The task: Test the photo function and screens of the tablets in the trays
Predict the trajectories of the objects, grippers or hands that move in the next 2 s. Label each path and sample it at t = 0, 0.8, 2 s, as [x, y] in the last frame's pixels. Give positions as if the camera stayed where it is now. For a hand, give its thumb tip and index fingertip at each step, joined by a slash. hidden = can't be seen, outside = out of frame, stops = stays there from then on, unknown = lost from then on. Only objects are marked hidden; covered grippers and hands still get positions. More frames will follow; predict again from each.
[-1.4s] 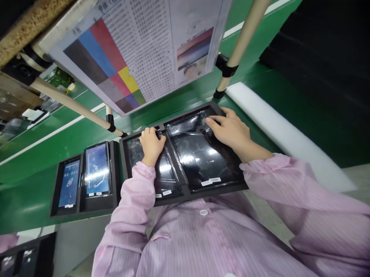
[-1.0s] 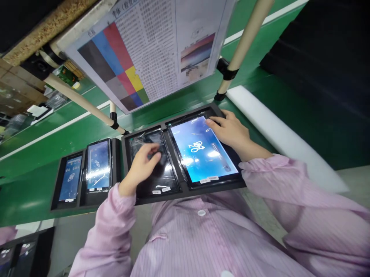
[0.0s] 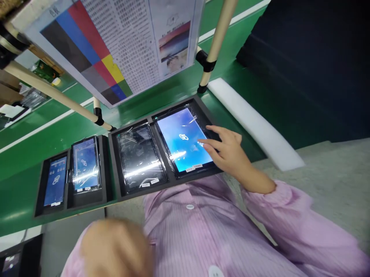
left hand: [159, 266]/[169, 260] [158, 148]/[163, 148] [172, 147]/[163, 131]
right hand: [206, 143]/[198, 143] [196, 164]/[190, 164] [206, 118]/[201, 117]

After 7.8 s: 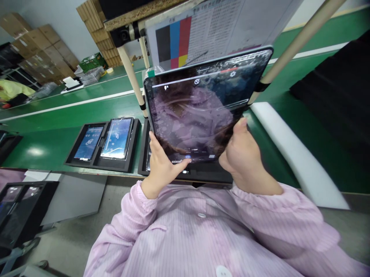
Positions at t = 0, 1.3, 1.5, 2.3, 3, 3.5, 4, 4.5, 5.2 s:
left hand: [189, 159]/[150, 133] [190, 155]/[151, 121] [190, 156]/[152, 123] [193, 156]/[152, 126] [191, 155]/[151, 125] [180, 147]/[150, 124] [189, 154]/[153, 126] [192, 157]/[152, 128] [194, 157]/[153, 129]
right hand: [246, 110]/[223, 133] [243, 110]/[227, 128] [243, 111]/[221, 124] [250, 112]/[233, 135] [252, 114]/[226, 131] [251, 115]/[223, 129] [250, 114]/[228, 130] [250, 115]/[221, 123] [251, 116]/[219, 127]

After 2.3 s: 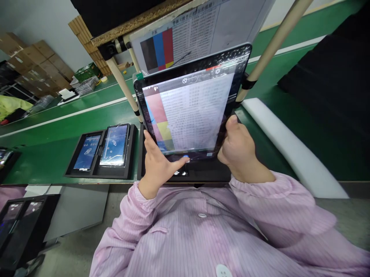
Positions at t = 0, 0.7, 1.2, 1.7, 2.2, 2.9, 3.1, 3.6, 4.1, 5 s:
black tablet with protective film: [189, 110] [189, 110] [189, 111] [190, 110] [190, 110] [189, 111] [189, 111] [189, 111] [192, 109] [199, 116]
left hand: [188, 158]/[144, 132] [186, 156]/[143, 131] [174, 150]/[143, 130] [185, 156]/[146, 132] [188, 158]/[145, 134] [189, 159]/[145, 135] [190, 159]/[145, 135] [191, 160]/[145, 135] [174, 161]/[148, 129] [174, 152]/[157, 122]
right hand: [233, 112]/[223, 134] [235, 114]/[216, 131] [234, 115]/[213, 129] [234, 114]/[218, 129] [233, 115]/[210, 124] [235, 116]/[209, 128] [235, 116]/[208, 127] [236, 115]/[207, 125] [239, 112]/[218, 124] [237, 112]/[217, 120]

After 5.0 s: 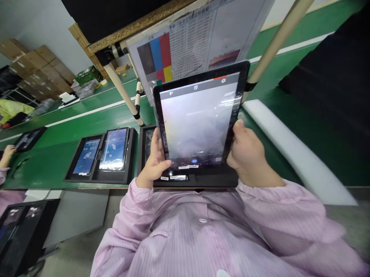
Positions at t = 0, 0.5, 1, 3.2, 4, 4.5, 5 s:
black tablet with protective film: [198, 122] [192, 127] [181, 130] hidden hidden [186, 137] [195, 142]
left hand: [173, 158]/[156, 127] [160, 138]/[161, 130] [154, 138]/[155, 132] [92, 163]/[94, 157] [89, 158]/[91, 152] [153, 141]/[162, 138] [169, 142]/[168, 136]
right hand: [238, 118]/[217, 125] [215, 121]/[215, 140] unknown

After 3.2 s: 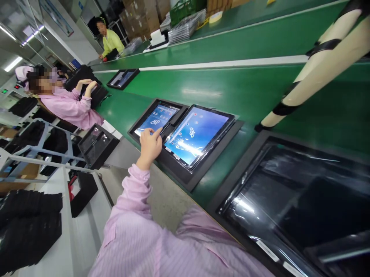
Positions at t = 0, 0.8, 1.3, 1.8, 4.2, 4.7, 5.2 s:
left hand: [158, 136]/[161, 128] [160, 130]/[163, 123] outside outside outside outside unknown

